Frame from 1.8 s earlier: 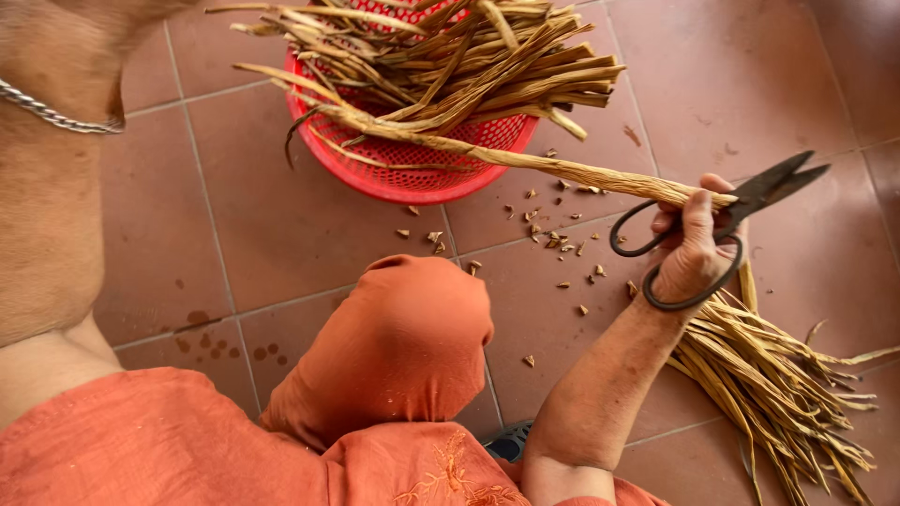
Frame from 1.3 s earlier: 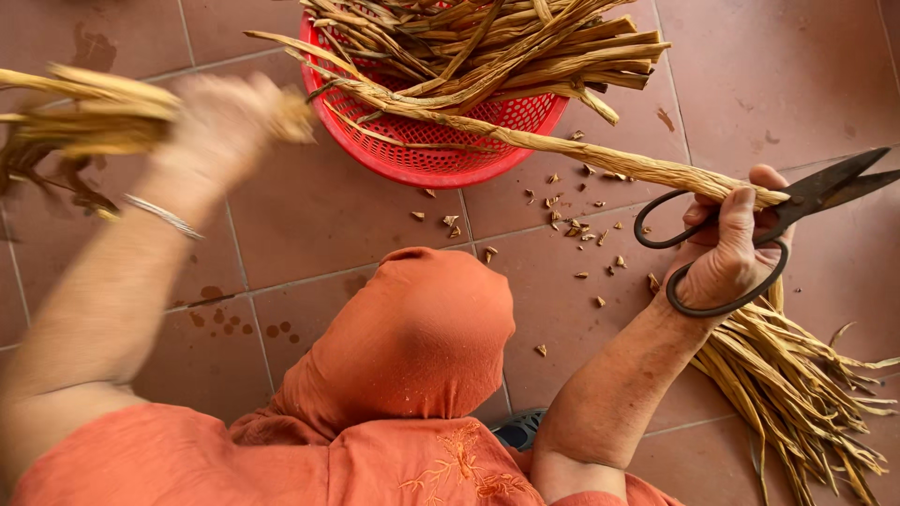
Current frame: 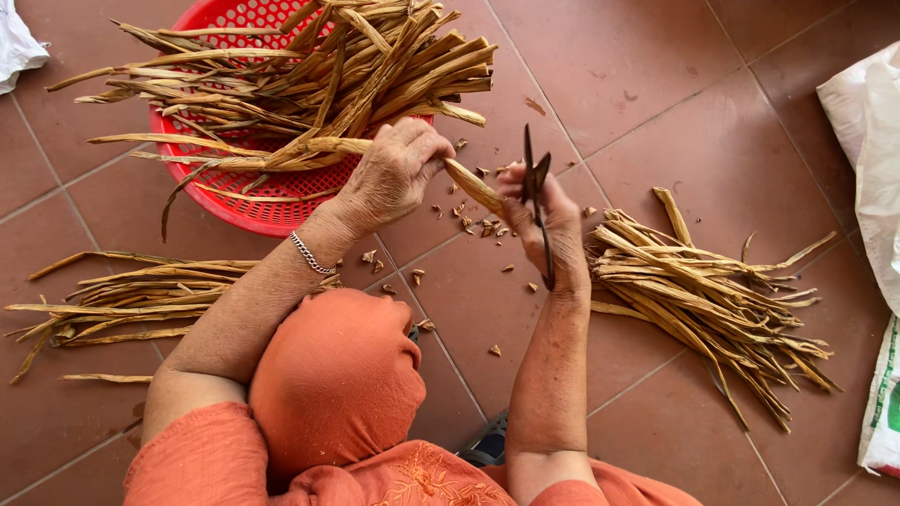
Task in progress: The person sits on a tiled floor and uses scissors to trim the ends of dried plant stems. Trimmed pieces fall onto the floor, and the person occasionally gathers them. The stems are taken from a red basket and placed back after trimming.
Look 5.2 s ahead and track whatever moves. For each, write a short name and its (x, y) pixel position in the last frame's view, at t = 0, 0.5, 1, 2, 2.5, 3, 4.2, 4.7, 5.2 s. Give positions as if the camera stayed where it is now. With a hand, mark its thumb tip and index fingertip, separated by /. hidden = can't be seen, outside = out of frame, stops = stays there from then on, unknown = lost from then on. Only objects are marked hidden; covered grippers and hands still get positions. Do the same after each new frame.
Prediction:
black metal scissors: (536, 194) (536, 197) (499, 201) (505, 201) (494, 197) (543, 194) (530, 205) (517, 196) (489, 204)
long thick dried stem: (359, 146) (388, 192) (393, 179) (412, 212) (391, 204) (332, 208) (133, 306) hidden hidden
thick bunch of dried stems: hidden hidden hidden hidden hidden hidden hidden (358, 69) (441, 161)
left hand: (445, 163)/(446, 154) (448, 201)/(448, 199) (446, 175)/(451, 156) (472, 222)/(483, 187) (450, 184)/(451, 173) (293, 216)/(292, 203) (306, 211)/(306, 208) (436, 36)/(427, 6) (474, 164)/(478, 148)
right hand: (505, 196)/(511, 171) (507, 191)/(506, 188) (473, 200)/(478, 194) (486, 198)/(486, 192) (465, 197)/(469, 187) (508, 197)/(517, 181) (506, 201)/(514, 189) (509, 189)/(500, 180) (492, 196)/(478, 178)

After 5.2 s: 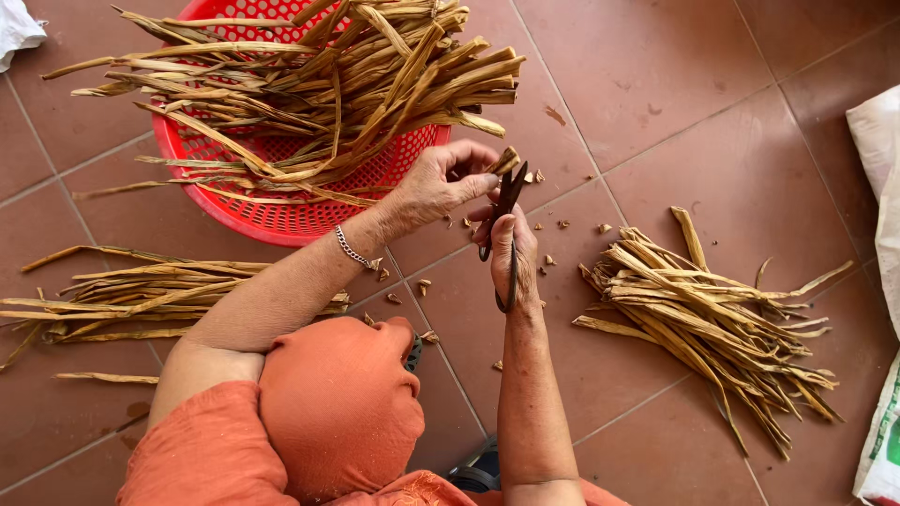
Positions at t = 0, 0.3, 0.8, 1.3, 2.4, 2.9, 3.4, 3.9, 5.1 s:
black metal scissors: (503, 222) (551, 231) (551, 228) (513, 240) (526, 230) (524, 227) (504, 236) (485, 229) (509, 231)
thick bunch of dried stems: (457, 176) (490, 215) (494, 198) (483, 193) (469, 202) (313, 112) (333, 97) (435, 158) (448, 184)
left hand: (492, 182)/(496, 163) (507, 224)/(511, 216) (505, 205)/(509, 202) (500, 191)/(501, 189) (492, 197)/(494, 200) (333, 65)/(327, 75) (363, 70)/(350, 67) (468, 169)/(466, 170) (478, 189)/(474, 195)
right hand: (508, 216)/(493, 192) (517, 218)/(537, 202) (535, 219)/(532, 201) (505, 226)/(496, 211) (527, 223)/(502, 228) (521, 214)/(503, 220) (501, 221)/(484, 223) (476, 218)/(466, 206) (520, 225)/(486, 230)

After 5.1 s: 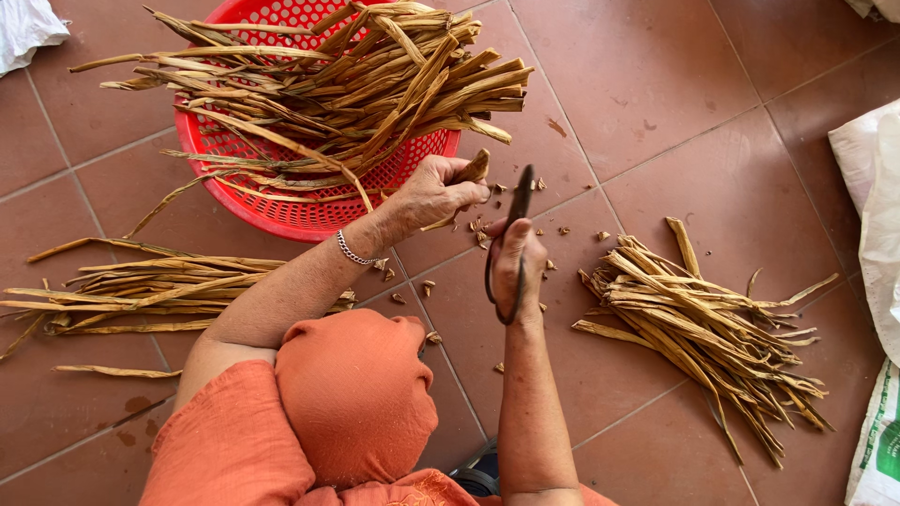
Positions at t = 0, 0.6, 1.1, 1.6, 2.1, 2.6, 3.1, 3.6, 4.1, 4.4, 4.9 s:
black metal scissors: (515, 232) (513, 229) (509, 229) (513, 236) (494, 225) (491, 224) (483, 221) (487, 219) (524, 224) (450, 269) (430, 274)
thick bunch of dried stems: (457, 186) (415, 90) (417, 108) (414, 68) (447, 144) (462, 163) (458, 161) (460, 168) (450, 165) (439, 144) (432, 137)
left hand: (485, 190)/(481, 197) (449, 85)/(437, 62) (444, 85)/(446, 86) (461, 39)/(446, 28) (479, 146)/(479, 135) (481, 173)/(481, 170) (478, 168)/(482, 173) (481, 176)/(485, 178) (475, 164)/(481, 163) (463, 143)/(470, 144) (462, 139)/(458, 129)
right hand: (526, 225)/(491, 231) (515, 218)/(495, 224) (513, 217)/(489, 223) (515, 224)/(493, 229) (492, 213)/(474, 214) (488, 202)/(476, 210) (482, 207)/(467, 219) (489, 207)/(467, 219) (508, 212)/(495, 223) (419, 282)/(435, 261) (397, 276)/(415, 254)

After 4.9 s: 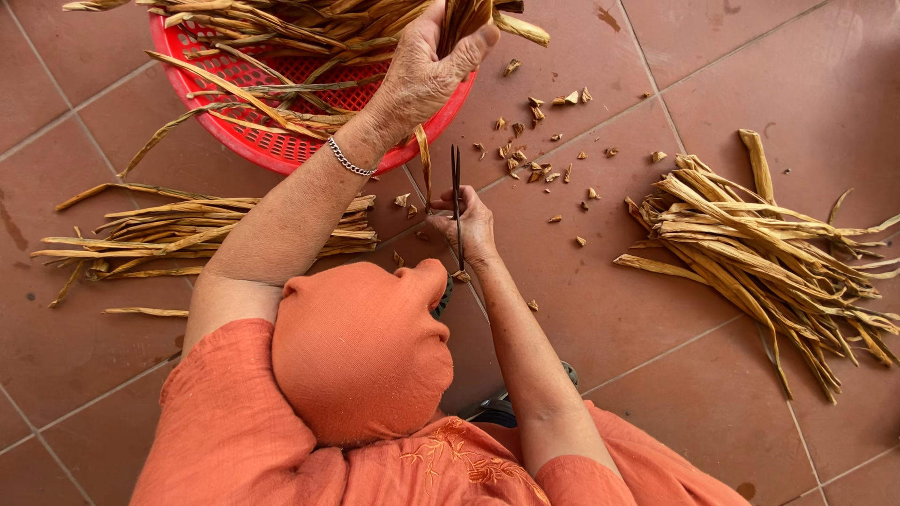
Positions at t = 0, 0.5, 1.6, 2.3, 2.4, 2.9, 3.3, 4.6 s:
black metal scissors: (457, 208) (467, 194) (559, 142) (531, 147) (535, 148) (537, 154) (538, 158) (525, 158)
thick bunch of dried stems: (453, 42) (443, 29) (503, 130) (475, 83) (472, 71) outside outside (488, 87)
left hand: (489, 42)/(484, 30) (482, 39)/(475, 10) (537, 150)/(548, 126) (517, 94)/(510, 99) (502, 75)/(502, 70) outside outside (512, 111)/(496, 128)
right hand: (421, 211)/(440, 187) (427, 196)/(449, 177) (553, 110)/(547, 92) (537, 135)/(507, 132) (542, 135)/(511, 135) (543, 141)/(514, 145) (541, 145)/(514, 148) (525, 146)/(508, 143)

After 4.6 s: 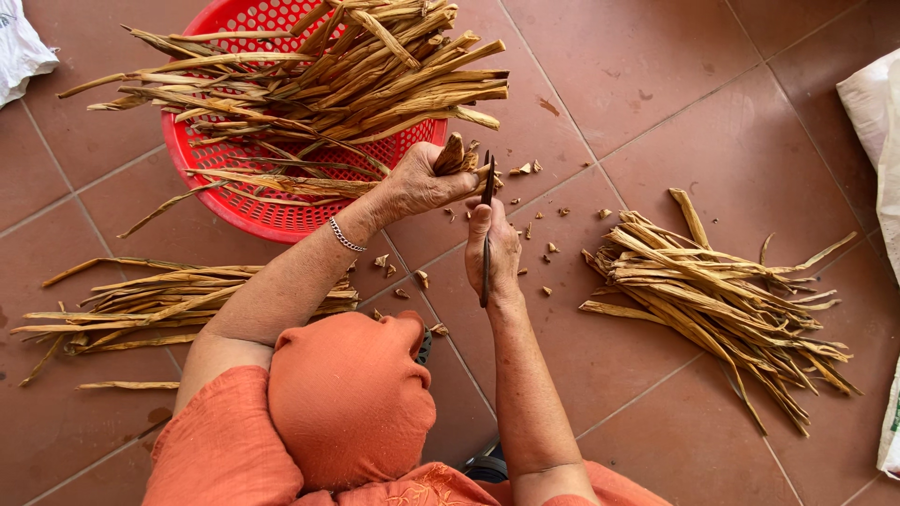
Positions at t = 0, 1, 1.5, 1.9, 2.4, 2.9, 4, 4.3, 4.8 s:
black metal scissors: (487, 218) (509, 221) (491, 213) (485, 220) (482, 218) (510, 213) (505, 212) (480, 215) (476, 211)
thick bunch of dried stems: (450, 162) (475, 85) (454, 134) (448, 147) (441, 144) (389, 113) (478, 134) (444, 145) (412, 141)
left hand: (472, 180)/(459, 194) (489, 87)/(490, 82) (480, 157)/(487, 148) (478, 178)/(478, 171) (472, 172)/(475, 156) (428, 120)/(430, 113) (486, 148)/(479, 148) (476, 164)/(476, 164) (468, 164)/(462, 165)
right hand: (483, 208)/(472, 207) (517, 206)/(486, 220) (489, 199)/(471, 200) (478, 202)/(473, 196) (477, 205)/(472, 219) (522, 197)/(488, 210) (507, 196)/(487, 202) (475, 195)/(474, 193) (470, 197)/(465, 209)

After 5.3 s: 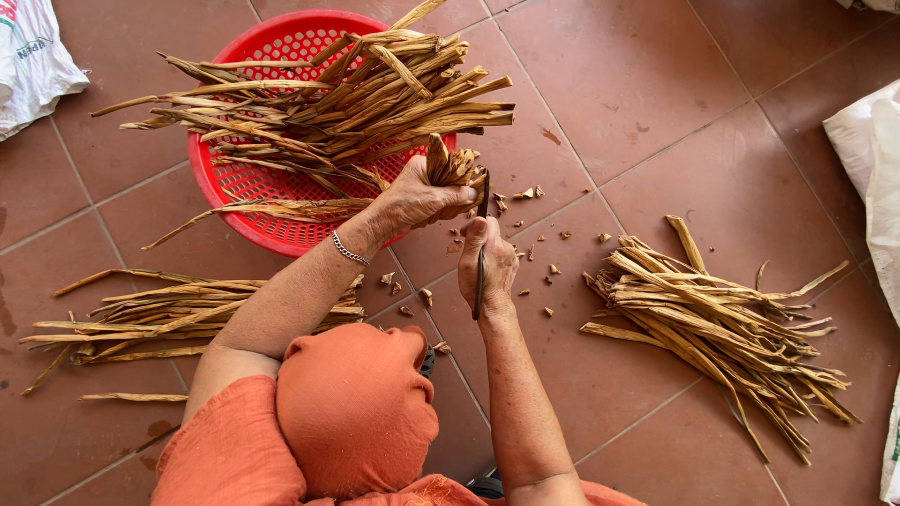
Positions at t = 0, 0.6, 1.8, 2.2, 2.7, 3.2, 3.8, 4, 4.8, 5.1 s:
black metal scissors: (482, 232) (520, 225) (508, 230) (524, 252) (524, 250) (516, 235) (511, 229) (509, 234) (514, 241) (502, 245)
thick bunch of dried stems: (447, 169) (359, 105) outside (188, 319) (177, 312) stops
single dried stem: hidden hidden hidden hidden hidden (390, 142) (439, 140) (452, 189) (456, 200) (448, 204)
left hand: (474, 193)/(468, 196) (398, 87)/(403, 95) (105, 245)/(49, 236) (345, 291)/(348, 271) (366, 340)/(357, 268) (465, 145)/(466, 140) (507, 134)/(508, 135) (504, 185)/(507, 186) (508, 197)/(509, 201) (497, 199)/(497, 205)
right hand: (479, 220)/(468, 232) (532, 205)/(498, 221) (482, 223)/(490, 224) (501, 247)/(510, 247) (497, 246)/(506, 237) (496, 225)/(507, 216) (508, 222)/(499, 211) (508, 223)/(496, 208) (509, 232)/(499, 235) (501, 231)/(484, 233)

